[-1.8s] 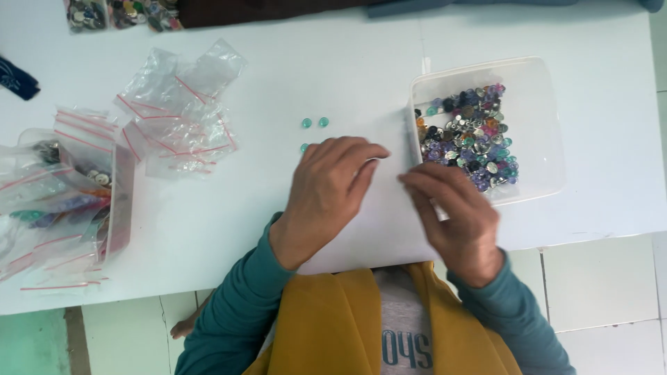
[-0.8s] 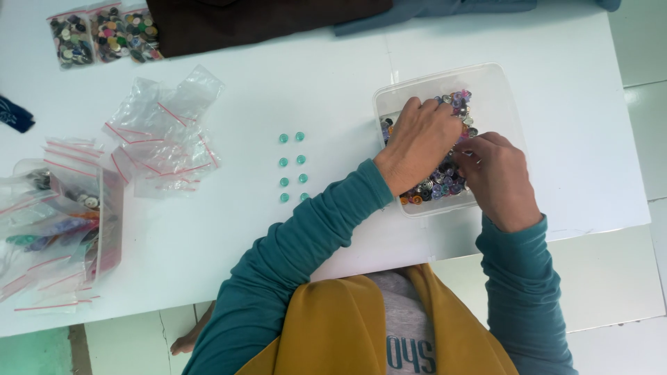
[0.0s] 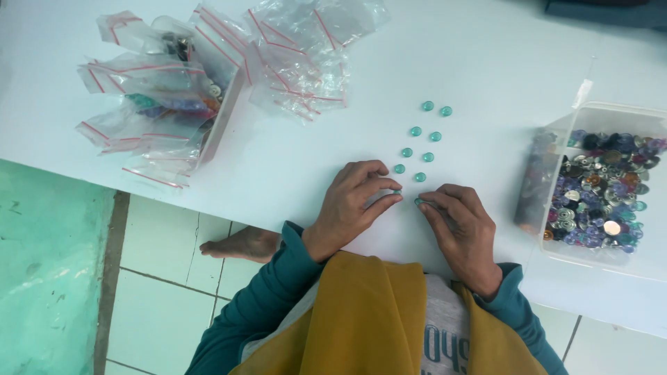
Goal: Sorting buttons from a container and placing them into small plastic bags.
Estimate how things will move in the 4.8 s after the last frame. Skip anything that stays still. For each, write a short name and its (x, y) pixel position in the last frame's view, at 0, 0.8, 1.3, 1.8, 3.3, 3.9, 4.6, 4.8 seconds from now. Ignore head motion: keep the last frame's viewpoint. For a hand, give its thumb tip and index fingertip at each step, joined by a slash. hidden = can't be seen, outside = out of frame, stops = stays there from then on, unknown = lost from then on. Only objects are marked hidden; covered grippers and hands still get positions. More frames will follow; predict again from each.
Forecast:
small clear zip bag with red seal: hidden hidden (314, 77) (313, 90) (393, 200) (388, 148) (377, 158) (378, 161)
translucent teal button: (397, 192) (393, 186) (393, 186) (393, 186) (393, 186) (393, 186) (408, 189) (423, 184)
translucent teal button: (419, 201) (403, 190) (403, 190) (403, 190) hidden (412, 190) (412, 192) (426, 187)
left hand: (399, 197)/(398, 185) (346, 146)/(347, 135) (309, 91)/(305, 73) (329, 103)/(309, 61) (415, 230)/(422, 172) (405, 184)/(418, 123) (394, 189)/(406, 130) (392, 194)/(406, 136)
right hand: (426, 203)/(426, 192) (405, 157)/(400, 145) (315, 37)/(335, 12) (341, 85)/(341, 81) (404, 217)/(403, 219) (415, 198)/(422, 184) (405, 194)/(407, 180) (417, 184)/(425, 175)

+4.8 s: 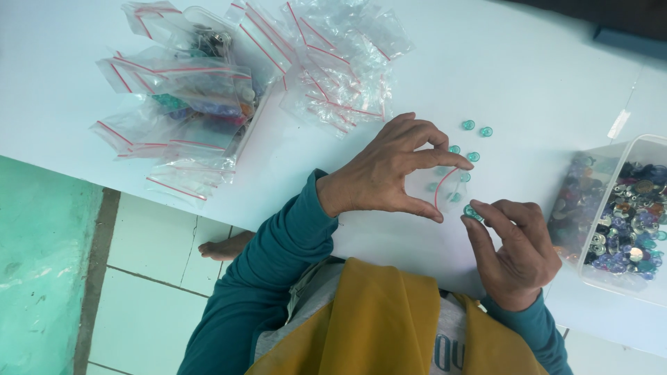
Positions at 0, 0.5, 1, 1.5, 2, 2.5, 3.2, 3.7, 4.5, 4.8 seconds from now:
small clear zip bag with red seal: (432, 187) (433, 191) (421, 179) (424, 177) (431, 192) (431, 192) (425, 181) (428, 184) (430, 191) (430, 191)
translucent teal button: (464, 177) (464, 177) (464, 177) (464, 177) (464, 177) (464, 177) hidden hidden (461, 208) hidden
translucent teal button: (454, 197) (454, 197) (454, 197) (460, 202) (465, 209) (463, 212) hidden hidden hidden hidden
left hand: (445, 223)/(468, 166) (443, 229)/(467, 169) (435, 214)/(457, 151) (435, 212)/(455, 150) (440, 228)/(463, 169) (440, 229)/(464, 170) (436, 218)/(458, 156) (438, 218)/(460, 163) (440, 227)/(463, 172) (438, 224)/(461, 168)
right hand: (468, 213)/(481, 205) (461, 208)/(474, 199) (459, 200)/(467, 188) (424, 201)/(427, 199) (462, 210)/(471, 203) (454, 209)/(464, 201) (460, 187)/(462, 165) (458, 192)/(458, 181) (453, 208)/(461, 198) (477, 189)/(487, 174)

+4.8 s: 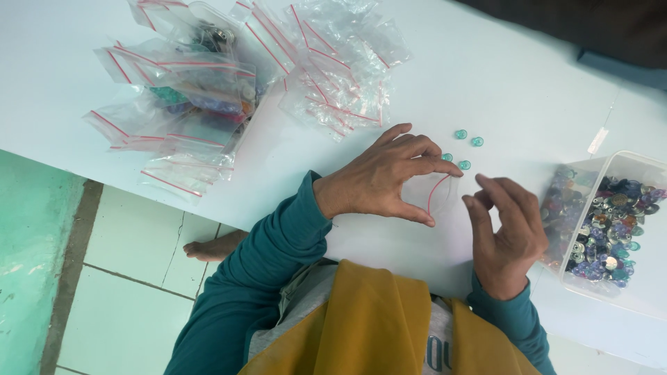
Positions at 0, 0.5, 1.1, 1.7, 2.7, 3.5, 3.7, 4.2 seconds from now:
translucent teal button: (446, 158) (455, 176) (467, 199) (458, 208) hidden hidden hidden hidden
translucent teal button: (464, 165) (467, 181) (471, 203) hidden hidden hidden hidden hidden
right hand: (472, 194)/(483, 179) (441, 179)/(437, 166) (466, 203)/(472, 191) (451, 209)/(460, 193) (459, 163)/(443, 149) (450, 206)/(456, 195) (447, 212)/(459, 189) (453, 214)/(455, 204)

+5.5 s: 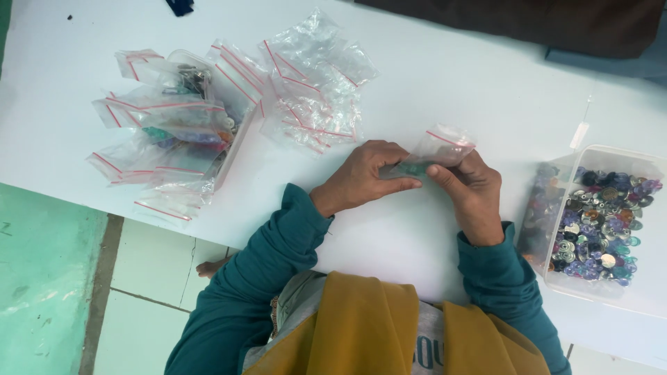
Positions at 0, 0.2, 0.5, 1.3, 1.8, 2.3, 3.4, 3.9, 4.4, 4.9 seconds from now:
left hand: (419, 184)/(412, 175) (419, 182)/(410, 171) (422, 187)/(407, 180) (418, 175)/(415, 170) (416, 170)/(412, 166) (416, 164)/(414, 170) (417, 170)/(414, 169) (419, 175)/(418, 166) (416, 171)/(416, 169) (414, 170)/(412, 169)
right hand: (423, 166)/(426, 154) (436, 164)/(435, 161) (434, 164)/(438, 171) (427, 168)/(427, 163) (426, 171)/(428, 166) (427, 170)/(429, 171) (424, 172)/(426, 166) (425, 169)/(425, 166) (420, 173)/(421, 172) (417, 174)/(420, 166)

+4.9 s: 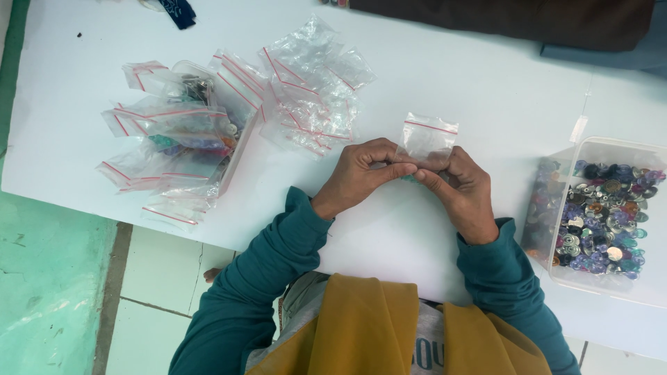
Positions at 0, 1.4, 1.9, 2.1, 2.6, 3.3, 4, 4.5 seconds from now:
small clear zip bag with red seal: (426, 145) (432, 152) (438, 167) (441, 168) (426, 152) (431, 152) (423, 161) (423, 163)
left hand: (410, 168)/(409, 167) (417, 176)/(415, 169) (422, 187)/(415, 182) (422, 189)/(412, 184) (416, 172)/(411, 169) (401, 156)/(406, 151) (413, 173)/(412, 167) (420, 178)/(415, 172)
right hand: (415, 172)/(417, 164) (422, 169)/(425, 159) (424, 173)/(429, 162) (420, 174)/(424, 172) (416, 172)/(418, 162) (429, 165)/(429, 156) (433, 163)/(433, 156) (433, 166)/(437, 164)

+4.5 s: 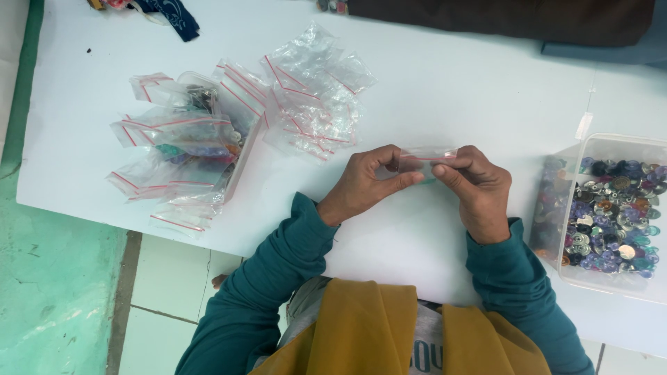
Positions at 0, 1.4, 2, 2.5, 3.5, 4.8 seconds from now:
left hand: (422, 179)/(417, 173) (417, 172)/(414, 166) (414, 166)/(410, 166) (417, 171)/(412, 171) (411, 167)/(407, 168) (403, 157)/(398, 160)
right hand: (435, 167)/(439, 165) (400, 186)/(403, 179) (406, 172)/(406, 168) (433, 164)/(435, 159) (424, 171)/(427, 167) (410, 178)/(411, 170)

